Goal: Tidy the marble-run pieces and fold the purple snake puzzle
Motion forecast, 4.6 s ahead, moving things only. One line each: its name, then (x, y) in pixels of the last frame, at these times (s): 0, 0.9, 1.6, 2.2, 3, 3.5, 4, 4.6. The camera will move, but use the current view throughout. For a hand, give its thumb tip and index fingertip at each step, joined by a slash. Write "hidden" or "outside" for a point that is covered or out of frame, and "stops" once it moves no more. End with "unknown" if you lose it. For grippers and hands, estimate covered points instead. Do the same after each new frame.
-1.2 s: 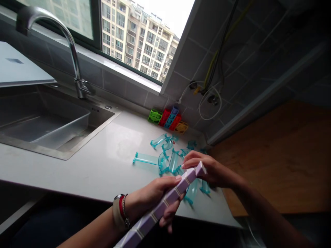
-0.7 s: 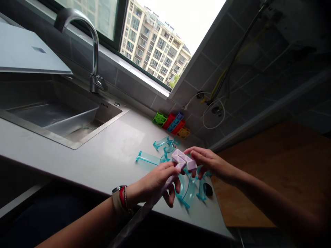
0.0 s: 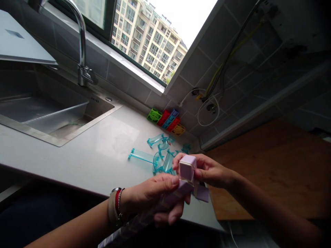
purple snake puzzle: (155, 210) (159, 221) (176, 172) (178, 184) (166, 225) (182, 222) (182, 180) (180, 178)
left hand: (180, 175)/(187, 200) (184, 174)/(185, 177) (182, 175)/(180, 172) (184, 190)/(181, 186) (197, 197)/(197, 220) (187, 191)/(203, 232) (190, 185)/(188, 187) (190, 181)/(186, 184)
right hand: (197, 174)/(183, 175) (190, 166)/(187, 166) (190, 167)/(184, 154) (195, 182)/(191, 171) (201, 170)/(189, 187) (231, 178)/(201, 179) (196, 160)/(183, 164) (192, 166)/(186, 161)

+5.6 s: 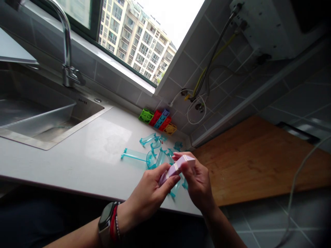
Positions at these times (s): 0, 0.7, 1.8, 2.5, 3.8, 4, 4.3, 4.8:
purple snake puzzle: (171, 173) (176, 183) (114, 166) (122, 176) (90, 137) (90, 137) (91, 137) (93, 136)
left hand: (180, 176)/(172, 184) (184, 188)/(176, 192) (112, 101)/(120, 107) (147, 128)/(137, 123) (113, 125)/(110, 121) (113, 125)/(110, 121) (114, 125)/(110, 120) (116, 124)/(113, 120)
right hand: (185, 162)/(176, 158) (185, 183)/(187, 198) (155, 240)/(150, 235) (125, 233)/(102, 228) (141, 198)/(132, 192) stops

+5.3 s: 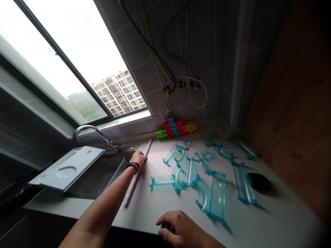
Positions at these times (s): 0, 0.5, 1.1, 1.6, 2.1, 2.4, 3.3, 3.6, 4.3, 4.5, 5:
straight teal track piece: (162, 183) (162, 183) (161, 179) (155, 198) (174, 236) (176, 203) (178, 152) (186, 156) (192, 161) (194, 162) (198, 165)
straight teal track piece: (243, 183) (243, 183) (243, 183) (243, 183) (243, 183) (243, 183) (240, 182) (242, 180) (230, 161) (215, 152) (206, 163)
left hand: (145, 157)/(143, 155) (154, 168)/(153, 163) (153, 187)/(156, 178) (157, 224)/(157, 201) outside/(183, 234) (183, 221)/(183, 204) (185, 162)/(184, 156) (189, 167)/(193, 160) (192, 173)/(198, 166) (194, 173)/(199, 166) (199, 178)/(200, 167)
right hand: (161, 235)/(155, 227) (159, 229)/(156, 224) (160, 233)/(156, 229) (169, 234)/(165, 230) (215, 210)/(211, 204) (218, 201)/(216, 187) (235, 189)/(251, 195) (238, 188)/(251, 194) (245, 172)/(228, 169) (225, 162)/(215, 158) (212, 180)/(211, 169)

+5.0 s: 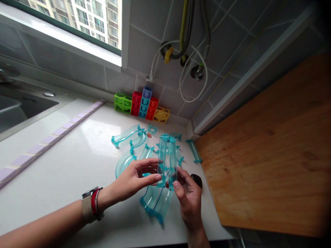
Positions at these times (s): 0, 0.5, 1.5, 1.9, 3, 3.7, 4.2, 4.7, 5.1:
straight teal track piece: (163, 161) (161, 160) (165, 164) (165, 161) (164, 157) (96, 133) (100, 133) stops
straight teal track piece: (172, 162) (173, 161) (173, 163) (171, 161) (169, 159) (97, 135) (101, 135) stops
wavy teal track piece: (126, 135) (126, 135) (126, 135) (126, 135) (126, 135) (126, 135) (126, 135) (130, 125) (134, 116)
left hand: (161, 179)/(162, 164) (161, 176)/(164, 164) (161, 186)/(163, 171) (162, 181)/(162, 170) (161, 179)/(160, 167) (92, 139)/(82, 137) (104, 127)/(102, 122) unknown
right hand: (174, 183)/(175, 169) (176, 180)/(172, 169) (174, 186)/(176, 172) (176, 187)/(173, 170) (171, 181)/(171, 170) (189, 192)/(182, 186) (203, 197)/(193, 193) (202, 198)/(192, 194) (215, 191)/(203, 186)

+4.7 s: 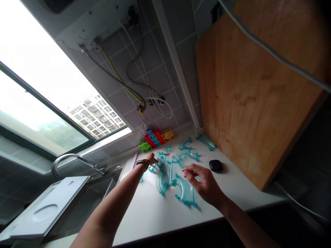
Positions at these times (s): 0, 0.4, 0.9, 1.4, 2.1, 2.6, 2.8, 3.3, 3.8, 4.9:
wavy teal track piece: (152, 156) (150, 150) (160, 171) (172, 167) (186, 170) (184, 171) (185, 172) (187, 171) (196, 166) (192, 160)
wavy teal track piece: (189, 191) (189, 191) (189, 191) (192, 184) (194, 169) (191, 170) (191, 170) (193, 171) (198, 166) (193, 160)
right hand: (186, 173)/(182, 174) (194, 165)/(190, 166) (194, 165)/(192, 166) (191, 183)/(193, 181) (194, 162)/(196, 162) (190, 163)/(191, 161) (189, 164)/(189, 162) (193, 163)/(193, 160) (201, 156)/(201, 155) (203, 154)/(203, 148)

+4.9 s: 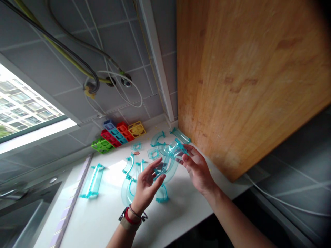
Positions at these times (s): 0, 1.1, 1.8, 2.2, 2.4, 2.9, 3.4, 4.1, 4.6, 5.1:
wavy teal track piece: (168, 162) (163, 161) (166, 157) (162, 156) (159, 156) (159, 160) (161, 159) (165, 161) (165, 159) (166, 172)
wavy teal track piece: (170, 163) (164, 163) (167, 159) (162, 158) (159, 159) (158, 163) (159, 162) (163, 165) (164, 162) (165, 176)
left hand: (164, 175)/(161, 160) (141, 169)/(151, 157) (146, 163)/(151, 158) (141, 163)/(146, 157) (137, 164)/(141, 156) (135, 172)/(138, 157) (137, 169)/(139, 158) (142, 167)/(145, 159) (143, 167)/(147, 159) (153, 202)/(148, 183)
right hand: (184, 155)/(182, 147) (182, 155)/(178, 152) (184, 154)/(180, 150) (178, 160)/(177, 153) (177, 164)/(176, 154) (177, 167)/(175, 157) (179, 164)/(177, 155) (182, 161)/(180, 153) (180, 164)/(178, 156) (177, 166)/(174, 157)

